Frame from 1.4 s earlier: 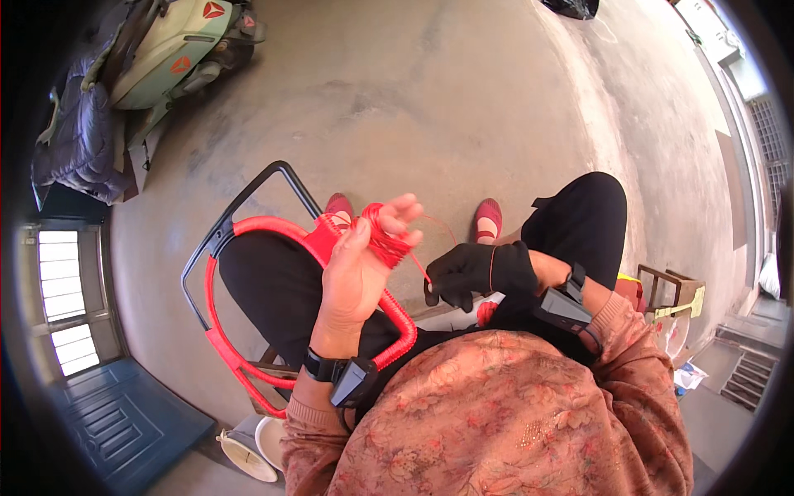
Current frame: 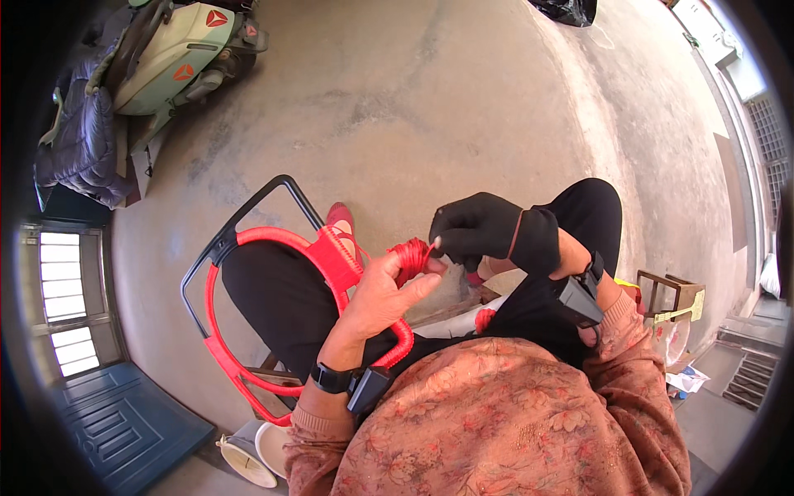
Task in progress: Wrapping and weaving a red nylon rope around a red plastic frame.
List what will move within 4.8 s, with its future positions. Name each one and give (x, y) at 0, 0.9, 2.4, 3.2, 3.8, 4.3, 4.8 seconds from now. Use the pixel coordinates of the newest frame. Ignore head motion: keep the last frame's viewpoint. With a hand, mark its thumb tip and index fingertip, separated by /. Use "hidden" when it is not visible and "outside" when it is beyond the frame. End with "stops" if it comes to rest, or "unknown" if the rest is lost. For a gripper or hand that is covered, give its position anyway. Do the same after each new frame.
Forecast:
red nylon rope bundle: (411, 259) (410, 271) (437, 258) (426, 264) (406, 251) (424, 259) (421, 258)
left hand: (426, 261)/(437, 267) (423, 290)/(420, 295) (441, 273)/(414, 209) (455, 280)/(452, 276) (446, 256)/(437, 255) (469, 270)/(453, 265) (462, 271)/(446, 270)
right hand: (436, 239)/(434, 249) (463, 238)/(458, 205) (448, 268)/(443, 257) (434, 261)/(427, 254) (443, 199)/(432, 180) (412, 206)/(406, 200) (417, 234)/(407, 220)

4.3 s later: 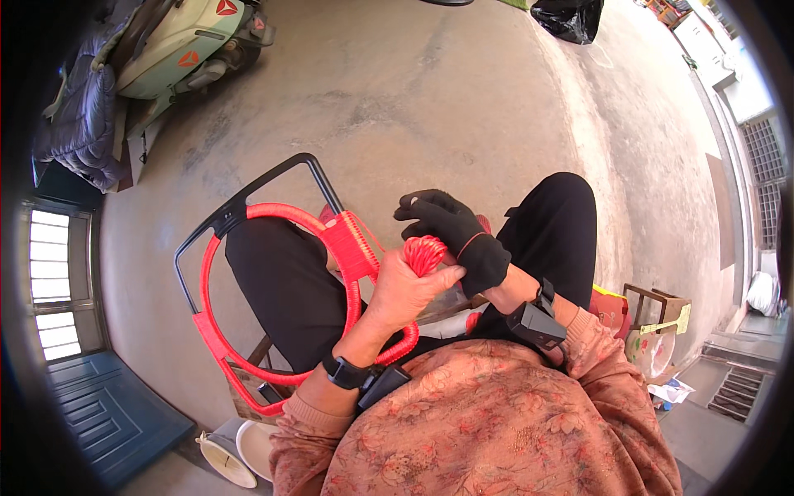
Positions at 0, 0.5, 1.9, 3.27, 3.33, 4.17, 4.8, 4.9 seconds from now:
red nylon rope bundle: (423, 255) (419, 255) (380, 244) (414, 270) (417, 271) (415, 249) (399, 232) (406, 235)
left hand: (466, 268)/(450, 264) (458, 270)/(442, 269) (410, 240)/(407, 242) (437, 283)/(441, 264) (438, 284)/(441, 268) (402, 238)/(424, 246) (391, 236)/(415, 248) (402, 241)/(421, 253)
right hand: (413, 204)/(407, 199) (418, 230)/(407, 217) (473, 227)/(459, 215) (448, 276)/(415, 257) (446, 276)/(418, 257) (427, 247)/(420, 231) (442, 256)/(432, 243) (442, 245)/(436, 242)

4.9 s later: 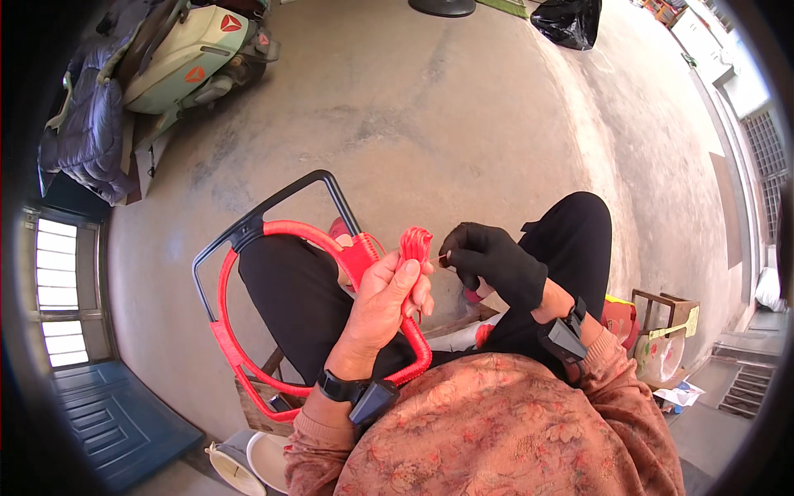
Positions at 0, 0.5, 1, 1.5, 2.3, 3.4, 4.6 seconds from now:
red nylon rope bundle: (414, 252) (416, 253) (422, 266) (436, 271) (416, 247) (434, 259) (436, 270)
left hand: (411, 258)/(429, 269) (418, 255)/(431, 257) (411, 261)/(442, 270) (439, 272)/(440, 286) (400, 249)/(420, 257) (416, 262)/(427, 269) (433, 275)/(426, 281)
right hand: (450, 261)/(444, 258) (436, 255)/(432, 247) (439, 261)/(436, 262) (455, 286)/(457, 277) (444, 282)/(442, 278) (450, 271)/(450, 280) (447, 279)/(440, 252)

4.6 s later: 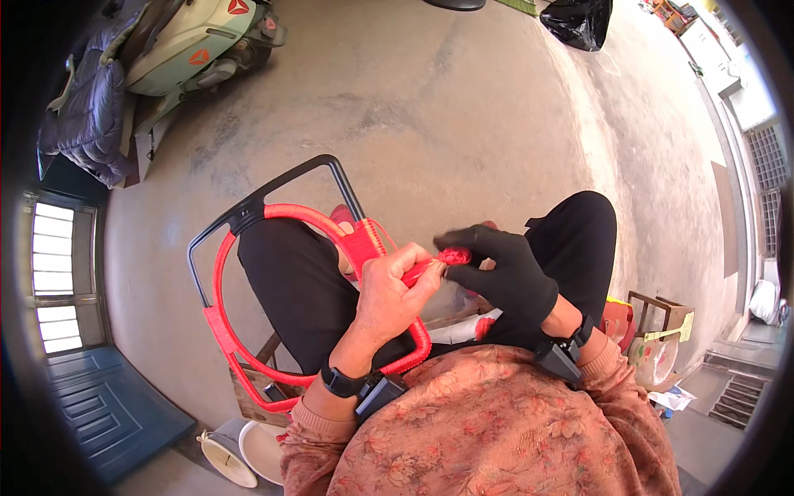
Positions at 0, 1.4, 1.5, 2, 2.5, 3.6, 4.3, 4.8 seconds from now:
red nylon rope bundle: (442, 260) (437, 258) (440, 253) (443, 267) (444, 275) (477, 252) (624, 195) (433, 179)
left hand: (438, 265)/(430, 271) (432, 264)/(429, 256) (432, 260)/(426, 255) (445, 273)/(440, 257) (443, 278)/(432, 269) (447, 270)/(443, 268) (346, 240)/(345, 230) (395, 246)/(391, 236)
right hand: (453, 270)/(446, 243) (482, 242)/(476, 206) (461, 268)/(447, 235) (457, 258)/(447, 241) (462, 260)/(452, 246) (493, 216)/(465, 219) (631, 182)/(615, 172) (459, 190)/(449, 165)

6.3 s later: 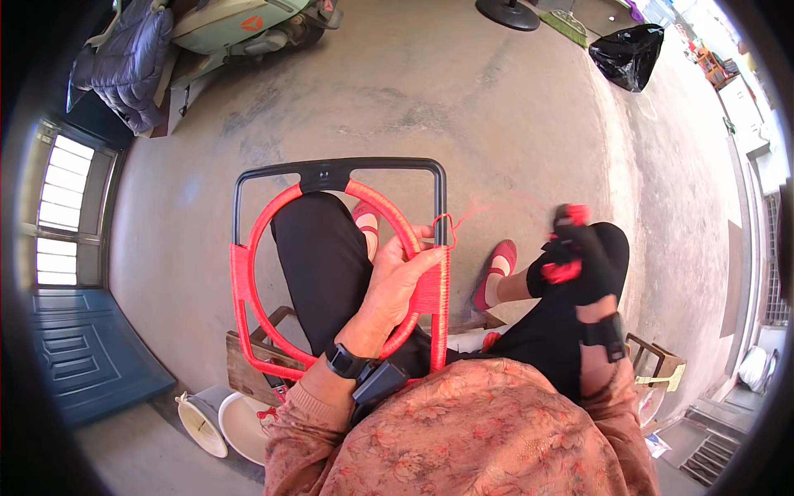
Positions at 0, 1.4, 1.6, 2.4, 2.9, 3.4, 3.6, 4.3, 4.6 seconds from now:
red nylon rope bundle: (566, 250) (459, 299) (429, 220) (422, 213) (438, 239) (449, 255) (454, 254) (449, 235) (421, 220)
left hand: (440, 248)/(436, 233) (421, 235)/(413, 221) (438, 241)/(428, 226) (431, 239)/(434, 223) (420, 232)/(427, 231) (426, 237)/(432, 241) (427, 237)/(432, 241) (429, 240)/(429, 225) (424, 239)/(416, 219)
right hand: (571, 229)/(560, 217) (440, 281)/(429, 277) (427, 231)/(422, 204) (470, 202)/(468, 179) (454, 227)/(444, 232) (480, 221)/(472, 224) (471, 207)/(460, 216) (460, 211)/(455, 183) (489, 214)/(496, 168)

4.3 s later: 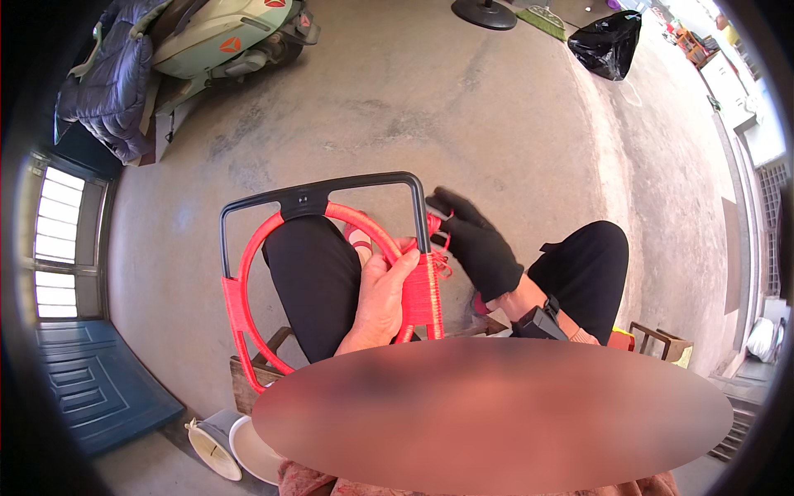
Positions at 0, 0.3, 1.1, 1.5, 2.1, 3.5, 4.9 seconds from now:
red nylon rope bundle: (438, 246) (408, 234) (416, 231) (555, 239) (468, 286) (608, 288) (602, 287)
red and black frame with ring: (329, 284) (329, 285) (328, 286) (325, 287) (329, 289) (505, 226) (464, 256)
left hand: (417, 253)/(417, 238) (413, 253)/(403, 233) (416, 253)/(408, 234) (415, 258)/(410, 255) (420, 256)/(416, 247) (556, 357)/(523, 273) (479, 281)/(468, 253)
right hand: (446, 221)/(439, 192) (477, 220)/(479, 173) (420, 241)/(420, 207) (541, 246)/(534, 234) (444, 272)/(439, 277) (624, 258)/(615, 249) (623, 249)/(598, 239)

